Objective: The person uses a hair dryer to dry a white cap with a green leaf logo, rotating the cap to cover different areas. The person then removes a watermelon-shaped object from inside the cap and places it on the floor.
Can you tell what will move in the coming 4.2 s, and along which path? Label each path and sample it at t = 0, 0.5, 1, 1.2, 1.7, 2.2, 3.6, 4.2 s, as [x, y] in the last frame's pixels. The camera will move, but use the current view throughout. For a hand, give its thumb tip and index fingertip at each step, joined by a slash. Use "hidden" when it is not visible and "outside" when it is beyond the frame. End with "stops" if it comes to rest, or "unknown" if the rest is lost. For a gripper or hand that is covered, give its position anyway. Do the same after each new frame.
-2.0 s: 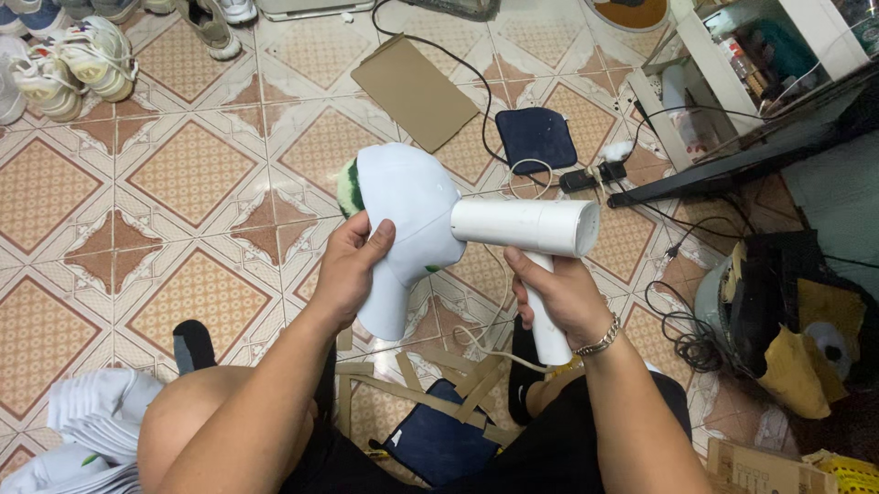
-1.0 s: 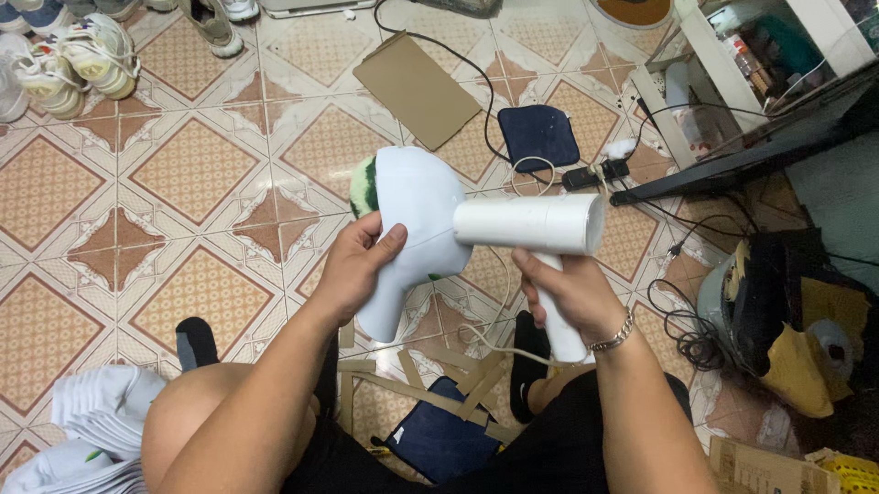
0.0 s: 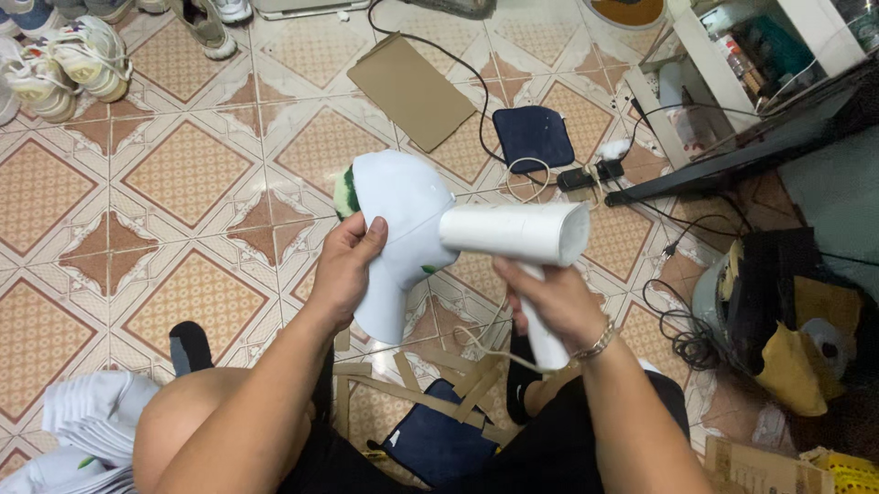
white cap with green leaf logo: [400, 233] [399, 238] [400, 236] [406, 238] [406, 239] [399, 235] [439, 254] [435, 237]
white hair dryer: [519, 247] [512, 249] [515, 240] [526, 228] [530, 231] [516, 246] [553, 214] [543, 225]
left hand: [382, 222]/[399, 218] [385, 224]/[401, 222] [386, 227]/[402, 225] [386, 226]/[403, 225] [387, 228]/[404, 228] [381, 224]/[397, 223] [367, 234]/[406, 213] [411, 276]/[416, 236]
right hand: [495, 264]/[493, 258] [492, 262]/[490, 257] [498, 261]/[498, 258] [503, 246]/[505, 248] [502, 248]/[505, 251] [495, 269]/[498, 265] [543, 213]/[513, 214] [532, 215]/[509, 215]

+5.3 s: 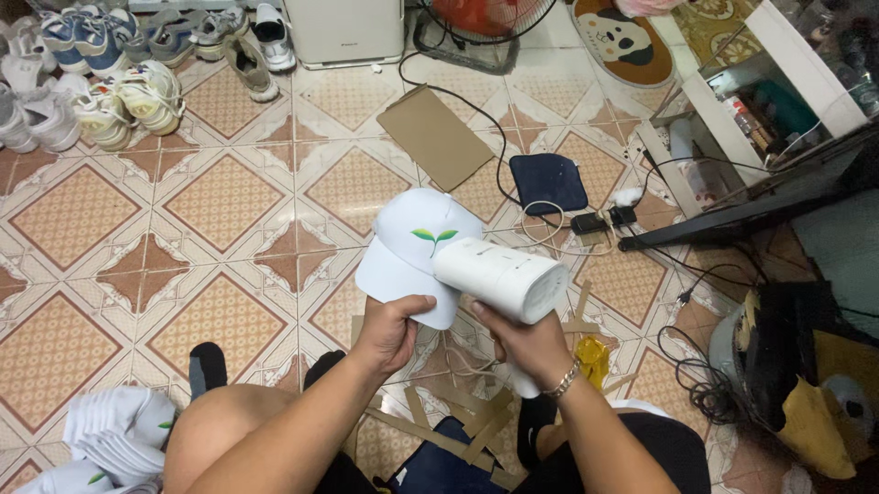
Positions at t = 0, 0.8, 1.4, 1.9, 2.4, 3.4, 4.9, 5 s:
white cap with green leaf logo: [416, 251] [408, 242] [433, 240] [448, 274] [450, 287] [384, 229] outside outside
white hair dryer: [504, 288] [498, 291] [544, 276] [529, 275] [531, 276] [462, 334] outside outside
watermelon plush ball: hidden hidden [390, 216] [410, 245] [425, 247] [343, 213] [498, 463] [491, 485]
brown patterned cloth: hidden hidden hidden hidden hidden hidden [460, 477] outside
left hand: [430, 300]/[420, 260] [415, 292]/[409, 250] [414, 312]/[417, 251] [441, 342]/[436, 267] [428, 352]/[446, 279] [374, 288]/[374, 242] outside outside
right hand: [483, 305]/[492, 303] [474, 301]/[479, 301] [514, 295]/[522, 288] [505, 301]/[516, 281] [510, 308]/[519, 292] [475, 358]/[475, 348] outside outside

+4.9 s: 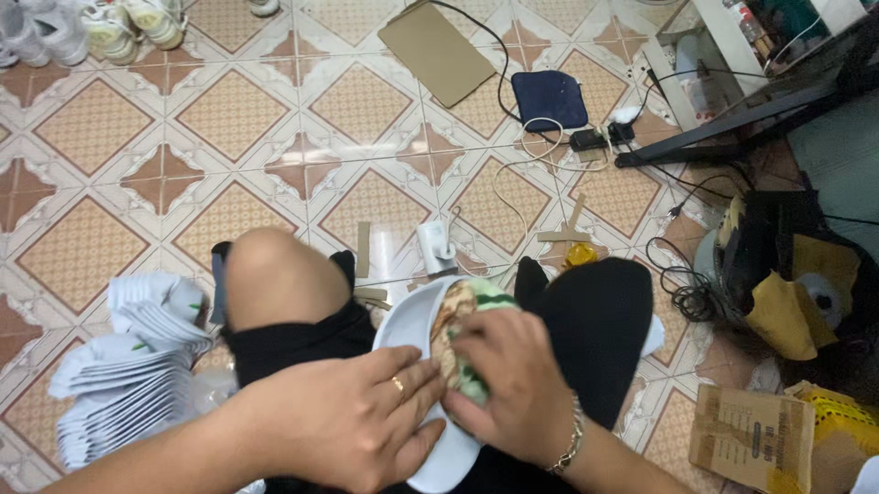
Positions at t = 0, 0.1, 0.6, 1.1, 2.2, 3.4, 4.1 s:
white cap with green leaf logo: [419, 370] [419, 399] [426, 401] [423, 385] [443, 388] [420, 295] [447, 268]
watermelon plush ball: [486, 322] [478, 337] [489, 391] [456, 332] [604, 310] stops
brown patterned cloth: [450, 329] [444, 359] [537, 315] [582, 369] stops
bright green cloth: hidden hidden [436, 381] [439, 377] [437, 337] [598, 297] [598, 297]
gold spray can: hidden [622, 435] [622, 435] [622, 435] [622, 435] [622, 435] [656, 434]
left hand: [405, 437]/[431, 404] [403, 465]/[430, 431] [384, 465]/[398, 435] [386, 437]/[409, 411] [396, 417]/[417, 385] [365, 351]/[379, 285] [423, 393]/[432, 313]
right hand: [446, 390]/[457, 344] [447, 407]/[456, 379] [598, 276]/[595, 266] [520, 330]/[515, 301] [455, 380]/[455, 329] [581, 391]/[586, 389] [607, 388]/[632, 398]

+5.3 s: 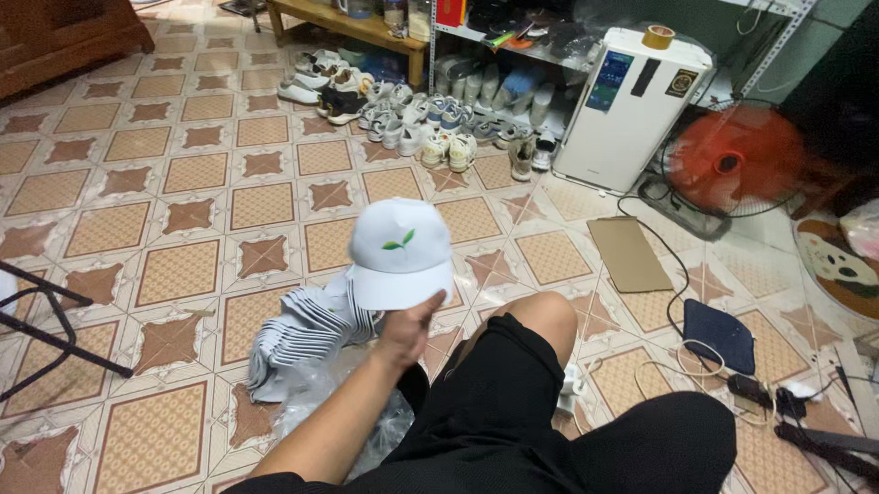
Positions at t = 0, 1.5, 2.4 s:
white cap with green leaf logo: [401, 254] [545, 346] [509, 329]
gold spray can: hidden [604, 460] [653, 486]
left hand: [441, 297]/[428, 267] [482, 339]/[527, 324] [450, 329]/[477, 312]

